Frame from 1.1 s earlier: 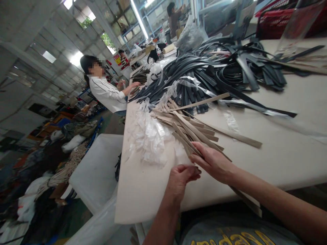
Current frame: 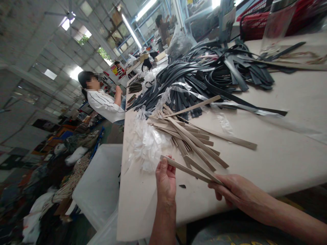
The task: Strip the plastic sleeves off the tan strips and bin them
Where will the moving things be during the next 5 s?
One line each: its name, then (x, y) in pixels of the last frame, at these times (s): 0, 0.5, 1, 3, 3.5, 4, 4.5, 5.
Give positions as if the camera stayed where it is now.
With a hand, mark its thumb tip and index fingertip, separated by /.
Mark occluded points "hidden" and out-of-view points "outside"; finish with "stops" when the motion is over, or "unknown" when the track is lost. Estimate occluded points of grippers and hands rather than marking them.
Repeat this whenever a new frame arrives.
bunch of tan strips: (209, 177) (200, 172) (201, 179) hidden hidden (208, 156) (202, 189) (204, 192)
tan strip: (192, 172) (185, 165) (185, 170) hidden hidden hidden hidden hidden
clear plastic sleeve: (165, 158) (176, 157) (174, 163) hidden hidden hidden hidden hidden
clear plastic sleeve: hidden hidden hidden hidden hidden (159, 163) (172, 169) (174, 169)
left hand: (172, 161)/(172, 161) (183, 165)/(185, 166) (173, 166)/(174, 161) (117, 213)/(117, 212) (129, 160)/(128, 162) (160, 164)/(162, 165) (170, 165)/(171, 165) (172, 167)/(174, 166)
right hand: (209, 182)/(214, 194) (203, 180)/(205, 189) (203, 183)/(208, 194) unknown

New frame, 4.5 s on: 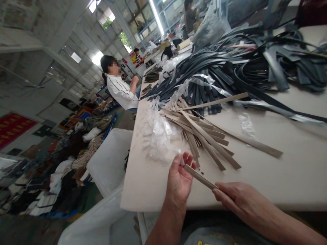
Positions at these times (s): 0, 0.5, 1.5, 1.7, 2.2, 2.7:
bunch of tan strips: (208, 184) (209, 187) (209, 180) (204, 178) (203, 166) (201, 170)
clear plastic sleeve: (180, 159) (183, 160) (197, 168) (181, 160) (208, 169) (207, 175)
left hand: (179, 155)/(180, 155) (181, 157)/(183, 157) (189, 164)/(190, 164) (182, 161)/(183, 161) (199, 165)/(201, 165) (192, 164)/(195, 159)
right hand: (212, 189)/(223, 206) (213, 191)/(224, 208) (210, 182)/(216, 199) (213, 188)/(218, 201) (211, 178)/(212, 190) (210, 181)/(213, 192)

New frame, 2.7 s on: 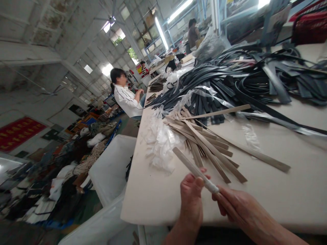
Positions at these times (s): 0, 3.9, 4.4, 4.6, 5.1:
bunch of tan strips: hidden (222, 129) (225, 143) (226, 151) (231, 183)
left hand: (194, 173)/(198, 168) (161, 194)/(166, 190) unknown
right hand: (214, 193)/(217, 205) (222, 131)/(224, 131) unknown

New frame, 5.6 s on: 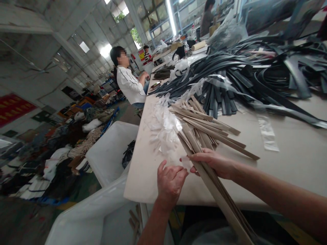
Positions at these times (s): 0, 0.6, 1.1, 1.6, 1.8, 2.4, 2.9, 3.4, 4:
bunch of tan strips: (209, 174) (207, 175) (220, 179) (209, 178) (209, 179) (233, 179) (234, 190) (236, 185) (222, 159)
tan strip: hidden hidden hidden hidden hidden (211, 176) (210, 175) (204, 174) (199, 155)
clear plastic sleeve: (185, 164) (191, 175) (200, 181) (191, 179) (196, 183) (177, 158) (174, 158) (183, 158) (190, 148)
left hand: (185, 173)/(188, 171) (192, 174)/(200, 182) (201, 185)/(209, 192) (202, 186)/(200, 184) (203, 189)/(205, 190) (179, 159)/(183, 161) (186, 160)/(190, 162) (192, 163)/(195, 163) (201, 156)/(208, 158)
right hand: (188, 158)/(186, 163) (192, 173)/(190, 174) (200, 168)/(193, 172) (193, 177)/(196, 180) (192, 175)/(199, 180) (223, 188)/(237, 198) (230, 196)/(236, 198) (226, 192)/(242, 205) (214, 171)/(228, 184)

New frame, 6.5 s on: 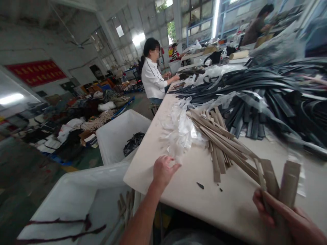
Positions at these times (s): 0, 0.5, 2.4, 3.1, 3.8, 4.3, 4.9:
bunch of tan strips: (278, 194) (263, 190) (242, 170) (266, 181) (253, 204) (253, 204) (249, 212)
tan strip: hidden hidden hidden hidden (233, 194) (232, 194) (229, 202)
clear plastic sleeve: hidden (173, 152) (208, 183) (201, 162) (210, 165) (209, 166) (218, 161)
left hand: (177, 164)/(174, 161) (175, 162)/(176, 165) (209, 204)/(197, 199) (204, 169)/(199, 172) (213, 172)/(212, 174) (213, 171)/(211, 173) (216, 170)/(213, 175)
right hand: (258, 190)/(254, 202) (245, 186)/(241, 202) (221, 172)/(213, 171) (243, 177)/(230, 181) (242, 205)/(244, 219) (243, 206)/(244, 219) (244, 211)/(243, 227)

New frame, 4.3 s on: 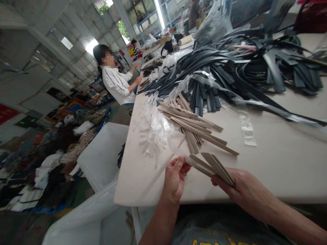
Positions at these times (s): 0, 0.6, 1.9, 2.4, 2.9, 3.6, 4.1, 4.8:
bunch of tan strips: (221, 171) (219, 180) (232, 174) hidden hidden (203, 166) hidden hidden
tan strip: (204, 170) (203, 179) (199, 165) (190, 151) (188, 161) (181, 165) (76, 213) hidden
clear plastic sleeve: (180, 153) (185, 146) (179, 151) (185, 146) (187, 160) (183, 167) (76, 213) hidden
left hand: (182, 157)/(184, 159) (185, 155)/(186, 160) (187, 156)/(189, 161) (192, 153)/(197, 156) (176, 152)/(182, 151) (180, 160)/(190, 161) (66, 200)/(70, 196) (157, 161)/(158, 163)
right hand: (213, 177)/(218, 188) (214, 182)/(219, 195) (219, 178)/(221, 191) unknown

